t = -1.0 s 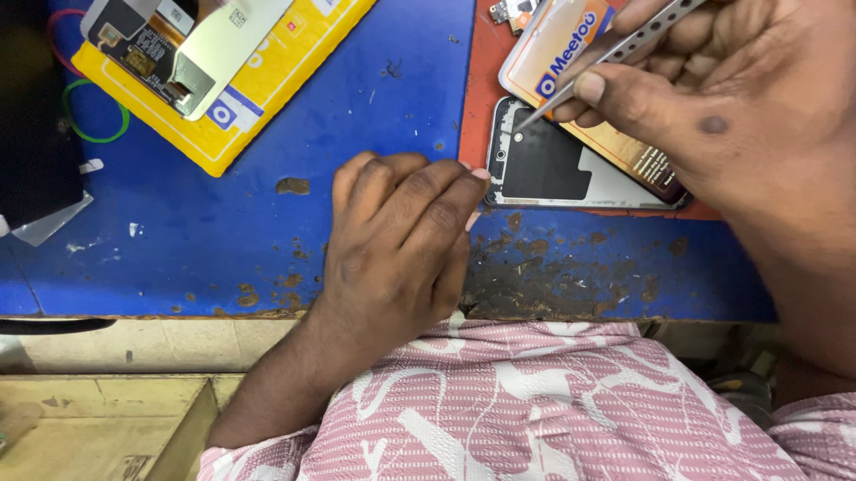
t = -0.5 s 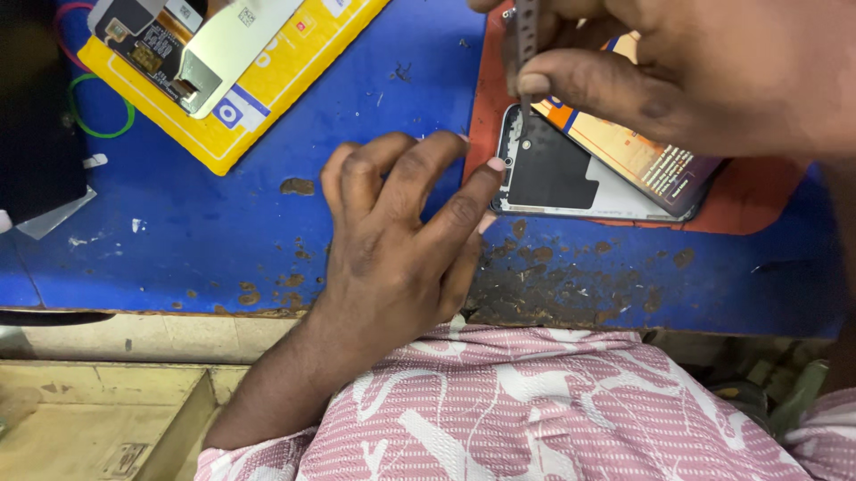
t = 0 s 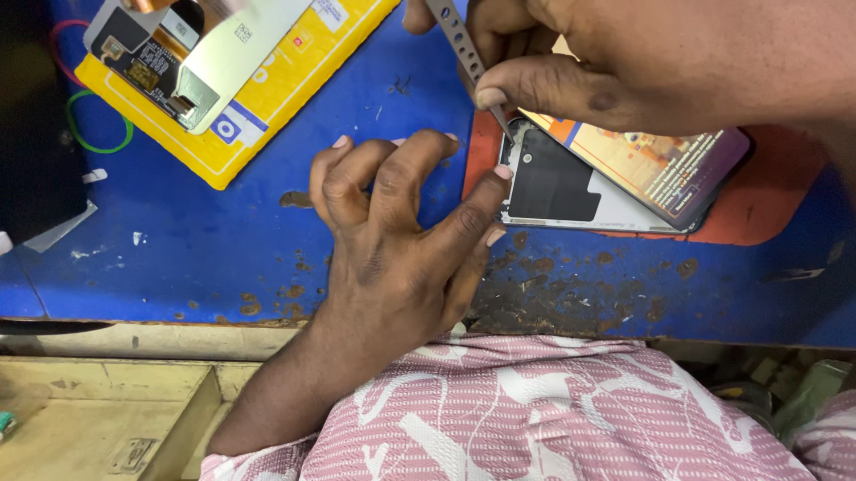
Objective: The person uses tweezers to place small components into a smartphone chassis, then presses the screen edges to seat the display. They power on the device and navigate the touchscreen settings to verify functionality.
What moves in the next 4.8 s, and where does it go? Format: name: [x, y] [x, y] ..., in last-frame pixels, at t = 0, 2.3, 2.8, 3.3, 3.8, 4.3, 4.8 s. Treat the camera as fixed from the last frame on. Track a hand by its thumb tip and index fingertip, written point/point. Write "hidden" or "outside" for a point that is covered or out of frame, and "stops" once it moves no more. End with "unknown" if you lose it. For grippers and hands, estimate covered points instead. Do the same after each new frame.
metal tweezers: [465, 53] hidden hidden outside outside outside outside
scalpel blade: [794, 275] [794, 275] [794, 275] [794, 275] [794, 275] [794, 275] [772, 240]
left hand: [492, 235]/[499, 192] [471, 216]/[488, 158] [456, 218]/[456, 148] [401, 183]/[376, 144] [436, 219]/[416, 195] [562, 251]/[594, 246] [565, 260]/[600, 239]
right hand: [487, 102]/[503, 75] [728, 93]/[722, 70] unknown

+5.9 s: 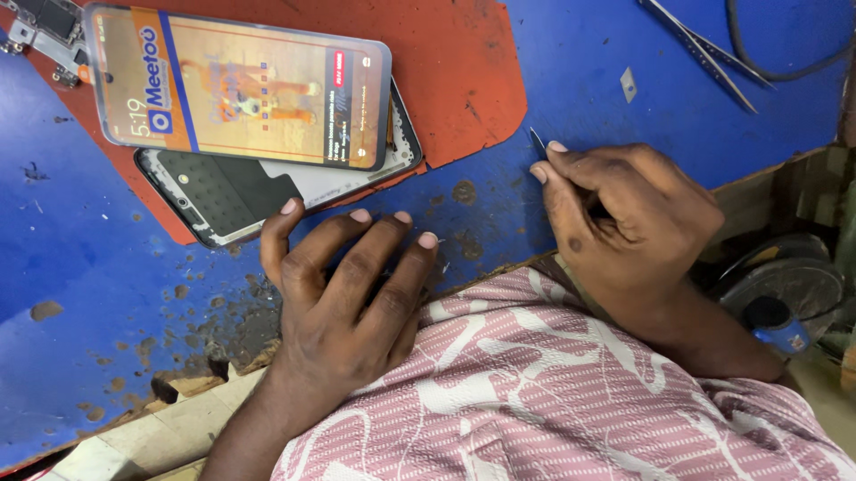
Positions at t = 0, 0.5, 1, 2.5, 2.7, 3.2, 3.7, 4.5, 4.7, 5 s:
metal tweezers: [704, 51] [704, 51] [704, 51] [677, 123] [676, 124] [679, 124] [633, 137] [519, 173] [509, 173] [473, 192]
scalpel blade: [539, 143] [553, 139] [588, 164] [584, 207] stops
phone display with Meetoo film: [238, 87] [238, 87] [238, 87] [238, 87] [238, 87] [238, 87] [238, 87] [314, 117] [308, 114] [315, 114]
smartphone chassis: [276, 184] [276, 184] [276, 184] [276, 184] [276, 184] [276, 184] [276, 184] [354, 190] [354, 188] [366, 187]
left hand: [420, 276]/[427, 245] [426, 276]/[430, 244] [420, 279]/[429, 246] [428, 279]/[430, 252] [427, 279]/[430, 253] [419, 284]/[429, 256] [273, 272]/[226, 239] [312, 257]/[149, 176] [303, 257]/[146, 191] [282, 277]/[216, 243]
right hand: [544, 165]/[558, 155] [547, 167]/[562, 175] [586, 180]/[604, 193] [632, 111]/[670, 120] [632, 110]/[671, 121] [643, 109]/[681, 110] [616, 135]/[659, 113] [522, 170]/[548, 156] [504, 172]/[536, 151] [477, 195]/[501, 162]

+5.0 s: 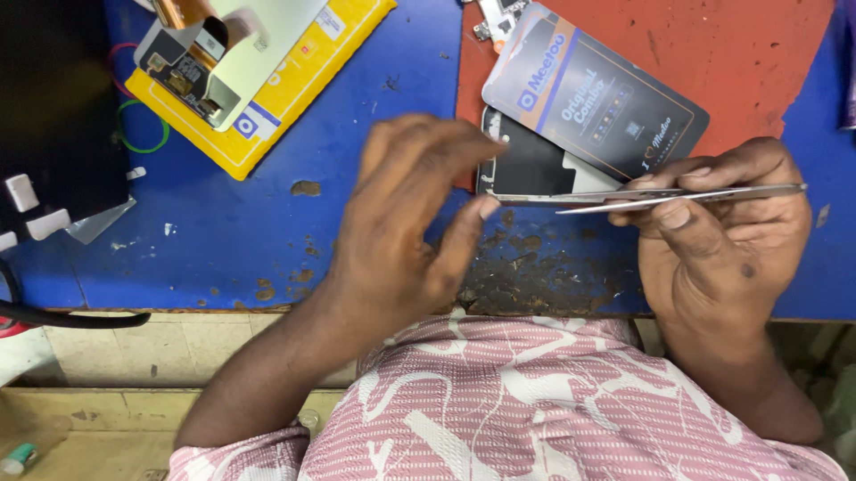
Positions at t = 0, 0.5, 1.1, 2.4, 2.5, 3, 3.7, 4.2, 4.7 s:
metal tweezers: [685, 198] [654, 200] [681, 215] [668, 222] [674, 218] [711, 199] [618, 219] [610, 213] [605, 208]
phone display with Meetoo film: [595, 96] [595, 96] [595, 96] [595, 96] [595, 96] [595, 96] [613, 95] [615, 111] [615, 111]
smartphone chassis: [568, 171] [568, 171] [568, 171] [568, 171] [568, 171] [568, 171] [595, 178] [593, 184] [593, 184]
left hand: [497, 201]/[494, 147] [521, 224]/[520, 211] [516, 217]/[510, 206] [517, 225]/[511, 211] [516, 222]/[511, 208] [488, 218]/[480, 117] [511, 237]/[502, 130] [487, 211]/[502, 157] [477, 212]/[494, 160]
right hand: [673, 204]/[700, 189] [652, 207]/[676, 189] [648, 214]/[719, 194] [628, 209]/[686, 200] [636, 204]/[700, 195] [698, 191]/[735, 198] [614, 211]/[642, 214] [607, 212]/[630, 210] [602, 211]/[623, 208]

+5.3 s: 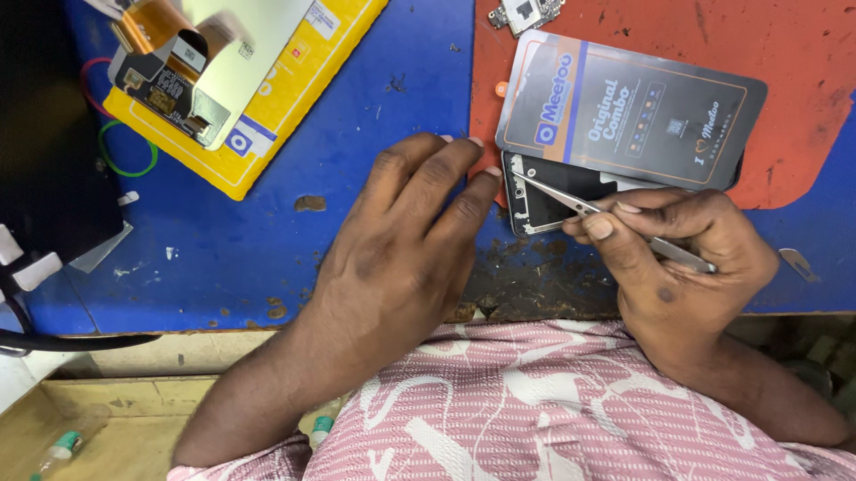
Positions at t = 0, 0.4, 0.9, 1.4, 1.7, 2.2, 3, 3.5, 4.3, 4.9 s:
metal tweezers: [614, 222] [616, 224] [628, 225] [642, 224] [830, 134] [831, 107] [833, 63] stops
phone display with Meetoo film: [630, 110] [630, 110] [630, 110] [630, 110] [630, 110] [568, 119] [569, 200] [562, 214] [622, 245] [634, 278]
smartphone chassis: [599, 186] [599, 186] [599, 186] [599, 186] [599, 186] [567, 188] [587, 179] [583, 187] [608, 178] [613, 179]
left hand: [463, 237]/[489, 172] [482, 240]/[498, 177] [484, 248]/[504, 178] [446, 238]/[472, 175] [448, 227]/[468, 170] [455, 233]/[449, 194] [449, 231]/[435, 189] [476, 214]/[455, 144] [509, 199]/[508, 134] [522, 184]/[528, 140]
right hand: [605, 217]/[632, 216] [607, 218]/[629, 223] [621, 216]/[644, 215] [645, 217]/[676, 213] [777, 179]/[789, 172] [663, 191]/[694, 102] [629, 231]/[595, 168] [632, 202]/[599, 166] [675, 167]/[694, 129] [642, 203]/[669, 132]

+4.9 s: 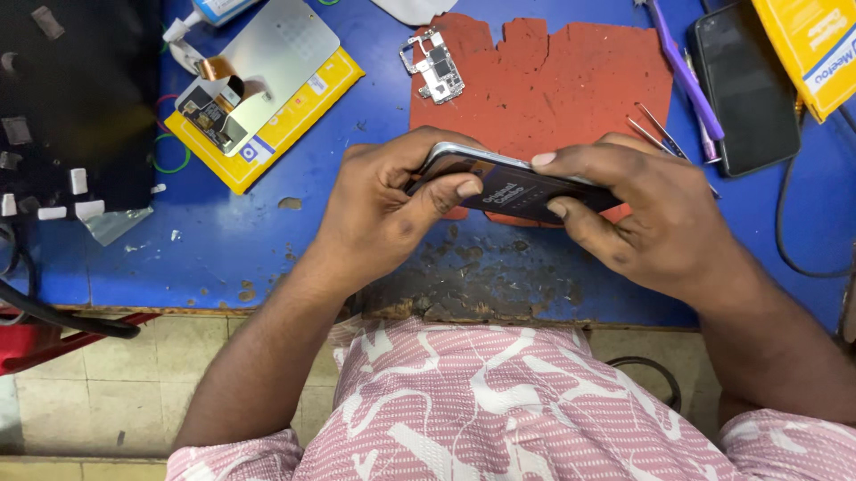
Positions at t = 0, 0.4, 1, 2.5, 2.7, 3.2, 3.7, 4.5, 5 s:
phone display with Meetoo film: [524, 190] [518, 140] [488, 147] [535, 206] [531, 207] [528, 203] [544, 198] [552, 190] [507, 141]
smartphone chassis: [524, 171] [519, 139] [492, 147] [530, 209] [526, 211] [525, 205] [536, 202] [541, 194] [500, 143]
left hand: [477, 180]/[481, 161] [509, 119]/[510, 86] [507, 115]/[502, 53] [550, 192]/[560, 145] [548, 191]/[560, 147] [545, 185]/[553, 134] [548, 166]/[553, 140] [547, 163]/[534, 147] [483, 99]/[477, 98]
right hand: [555, 209]/[556, 157] [560, 178]/[600, 88] [519, 190]/[559, 101] [565, 158]/[581, 126] [555, 168]/[564, 163] [565, 175]/[550, 164] [576, 171]/[600, 144] [590, 169]/[601, 123] [552, 190]/[569, 143]

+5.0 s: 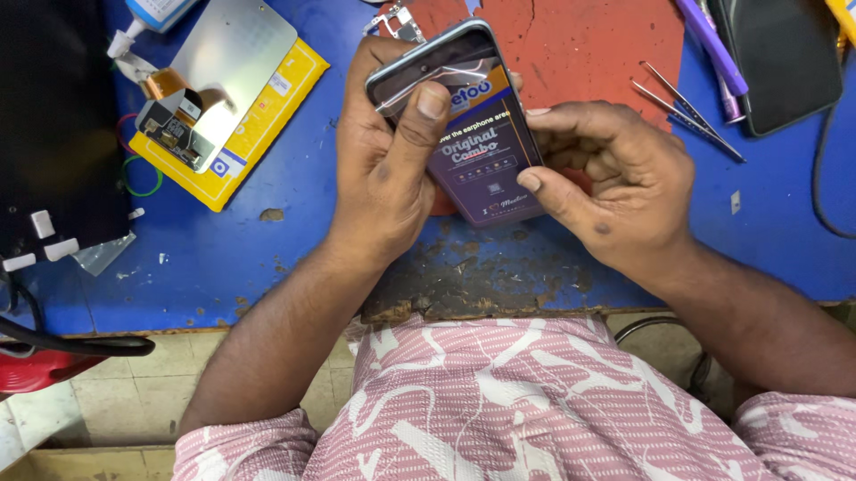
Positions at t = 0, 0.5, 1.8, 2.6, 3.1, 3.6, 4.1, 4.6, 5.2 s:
phone display with Meetoo film: [463, 134] [459, 127] [447, 138] [443, 136] [456, 151] [444, 142] stops
smartphone chassis: [463, 134] [459, 127] [447, 138] [443, 136] [456, 151] [444, 142] stops
left hand: [434, 88]/[434, 85] [429, 90]/[433, 91] [438, 84]/[438, 68] [426, 82]/[429, 54] [444, 100]/[447, 101] [432, 87]/[432, 58] [429, 89]/[433, 44] [429, 82]/[434, 66] [429, 92]/[433, 57]
right hand: [531, 177]/[544, 124] [526, 166]/[545, 118] [507, 197]/[517, 111] [512, 186]/[524, 115] [525, 207]/[526, 100] [501, 239]/[486, 205] [498, 202]/[509, 112] [511, 192]/[515, 119] [515, 182]/[525, 111]

